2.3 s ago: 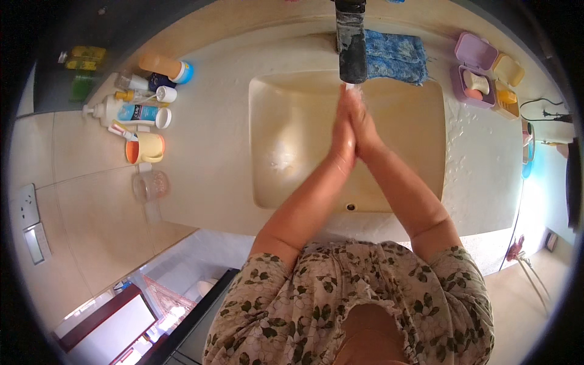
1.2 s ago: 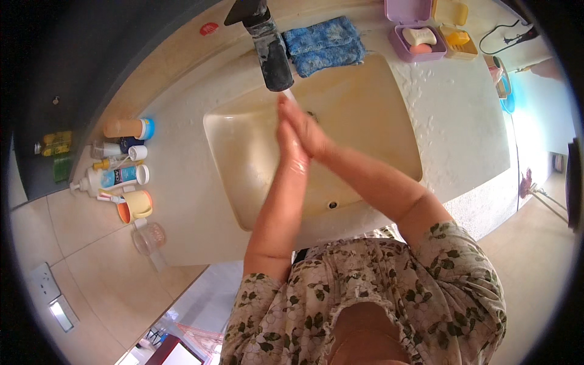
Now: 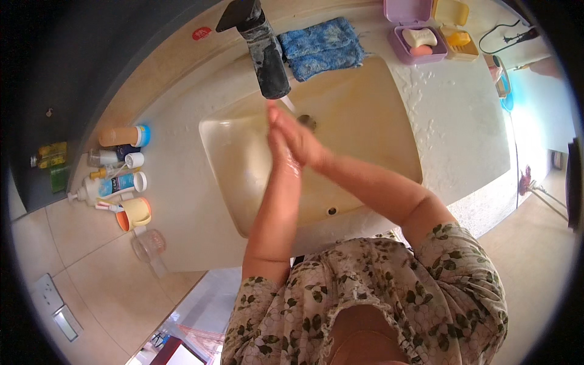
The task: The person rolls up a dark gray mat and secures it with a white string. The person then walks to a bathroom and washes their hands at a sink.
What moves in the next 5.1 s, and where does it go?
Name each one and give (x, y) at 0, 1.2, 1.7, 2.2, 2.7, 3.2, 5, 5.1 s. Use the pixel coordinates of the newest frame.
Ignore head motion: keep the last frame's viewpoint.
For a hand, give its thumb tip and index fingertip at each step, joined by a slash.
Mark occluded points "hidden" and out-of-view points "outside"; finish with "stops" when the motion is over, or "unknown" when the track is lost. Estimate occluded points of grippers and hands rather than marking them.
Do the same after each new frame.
left hand: (270, 112)/(275, 103) (273, 108)/(282, 96) (285, 109)/(280, 100) (283, 109)/(294, 99) (267, 108)/(275, 98) (275, 109)/(281, 99) (288, 96)/(290, 96) (285, 96)/(291, 99)
right hand: (276, 135)/(270, 117) (278, 138)/(273, 116) (276, 134)/(272, 111) (285, 113)/(277, 100) (277, 129)/(270, 116) (279, 124)/(273, 109) (298, 100)/(284, 109) (297, 104)/(286, 113)

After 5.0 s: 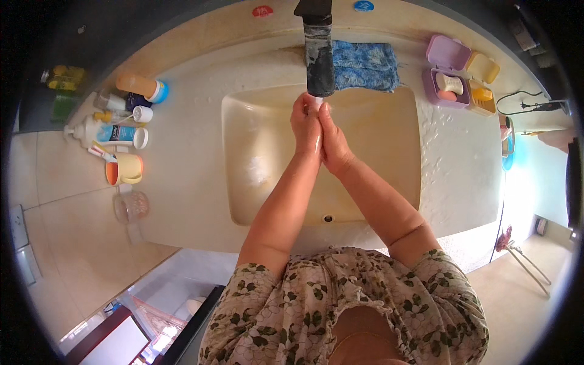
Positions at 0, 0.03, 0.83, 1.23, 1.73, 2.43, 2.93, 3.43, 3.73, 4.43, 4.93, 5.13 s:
left hand: (319, 98)/(320, 99) (316, 98)/(320, 102) (306, 91)/(317, 98) (323, 95)/(318, 89) (311, 94)/(320, 95) (302, 88)/(314, 99) (319, 98)/(332, 96) (311, 94)/(323, 98) (306, 95)/(321, 100) (313, 94)/(325, 101) (293, 92)/(316, 93) (298, 103)/(324, 95)
right hand: (328, 105)/(308, 110) (326, 108)/(309, 114) (326, 105)/(306, 103) (339, 91)/(311, 98) (318, 108)/(311, 104) (324, 110)/(304, 104) (318, 99)/(306, 101) (313, 102)/(304, 107) (312, 101)/(303, 105) (319, 99)/(306, 105) (316, 111)/(323, 98) (315, 104)/(318, 96)

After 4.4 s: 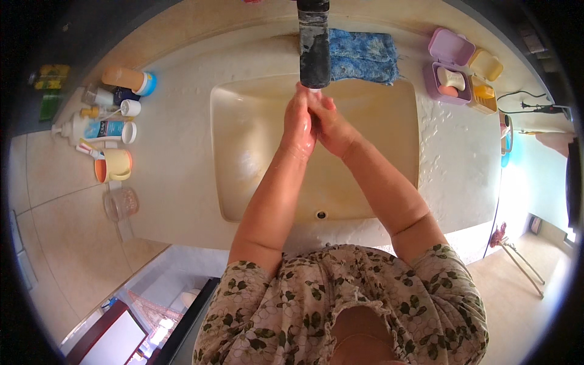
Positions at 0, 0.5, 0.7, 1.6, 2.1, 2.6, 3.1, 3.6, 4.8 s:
left hand: (305, 85)/(318, 92) (284, 83)/(309, 84) (289, 94)/(316, 85) (283, 92)/(314, 83) (297, 95)/(324, 88) (295, 93)/(320, 93) (306, 88)/(331, 89) (316, 90)/(330, 86) (299, 90)/(311, 87)
right hand: (312, 90)/(298, 96) (309, 103)/(316, 88) (307, 95)/(310, 87) (300, 90)/(304, 85) (308, 87)/(307, 88) (304, 92)/(296, 105) (311, 98)/(315, 104) (323, 74)/(306, 84) (285, 99)/(285, 88)

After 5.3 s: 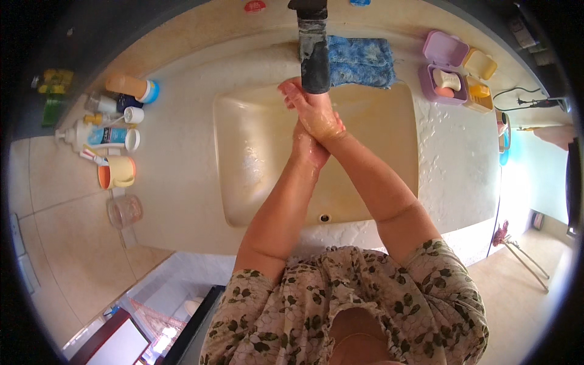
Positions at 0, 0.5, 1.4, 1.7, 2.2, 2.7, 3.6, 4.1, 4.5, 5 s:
left hand: (307, 102)/(325, 100) (309, 98)/(318, 101) (323, 126)/(329, 114) (325, 127)/(329, 116) (330, 124)/(334, 110) (320, 118)/(321, 104) (327, 104)/(319, 100) (332, 127)/(336, 112) (329, 134)/(333, 118) (318, 121)/(320, 106)
right hand: (286, 87)/(285, 79) (304, 110)/(301, 99) (298, 112)/(307, 106) (300, 113)/(312, 109) (310, 94)/(325, 92) (288, 112)/(300, 106) (286, 124)/(297, 116) (309, 106)/(321, 103) (297, 117)/(307, 112) (315, 97)/(324, 98)

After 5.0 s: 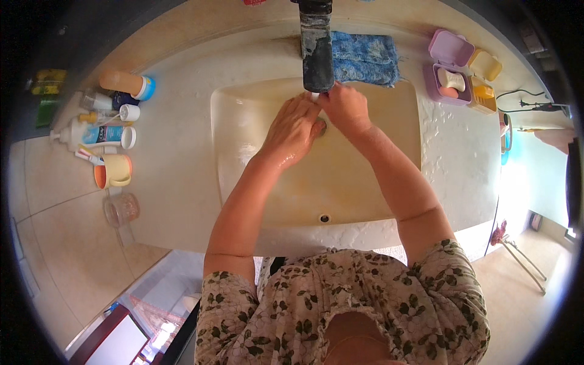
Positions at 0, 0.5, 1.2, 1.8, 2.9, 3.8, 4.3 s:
left hand: (317, 119)/(319, 103) (326, 129)/(328, 123) (302, 90)/(322, 87) (302, 86)/(313, 88) (299, 86)/(321, 80) (283, 80)/(303, 77) (296, 90)/(324, 89)
right hand: (314, 95)/(323, 95) (301, 96)/(289, 106) (288, 82)/(285, 73) (306, 104)/(301, 93) (292, 85)/(290, 72) (303, 101)/(298, 90) (283, 77)/(281, 69)

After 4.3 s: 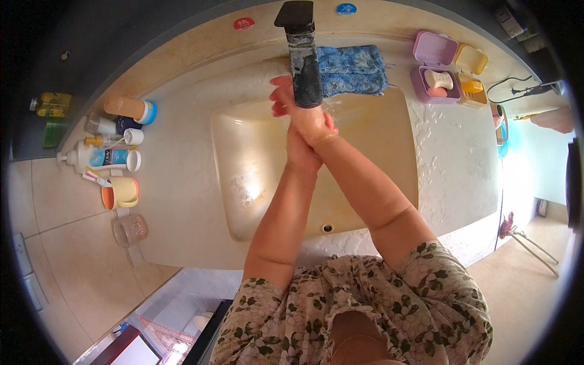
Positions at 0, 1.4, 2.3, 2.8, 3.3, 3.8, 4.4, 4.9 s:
left hand: (291, 106)/(319, 104) (331, 80)/(328, 81) (282, 111)/(286, 105) (346, 71)/(356, 88) (384, 48)/(395, 62) (326, 103)/(322, 93) (304, 81)/(315, 78) (315, 149)/(301, 153)
right hand: (278, 95)/(275, 87) (349, 128)/(341, 121) (348, 117)/(342, 114) (356, 134)/(346, 130) (366, 154)/(352, 155) (356, 144)/(343, 144) (358, 133)/(348, 129) (317, 96)/(311, 91)

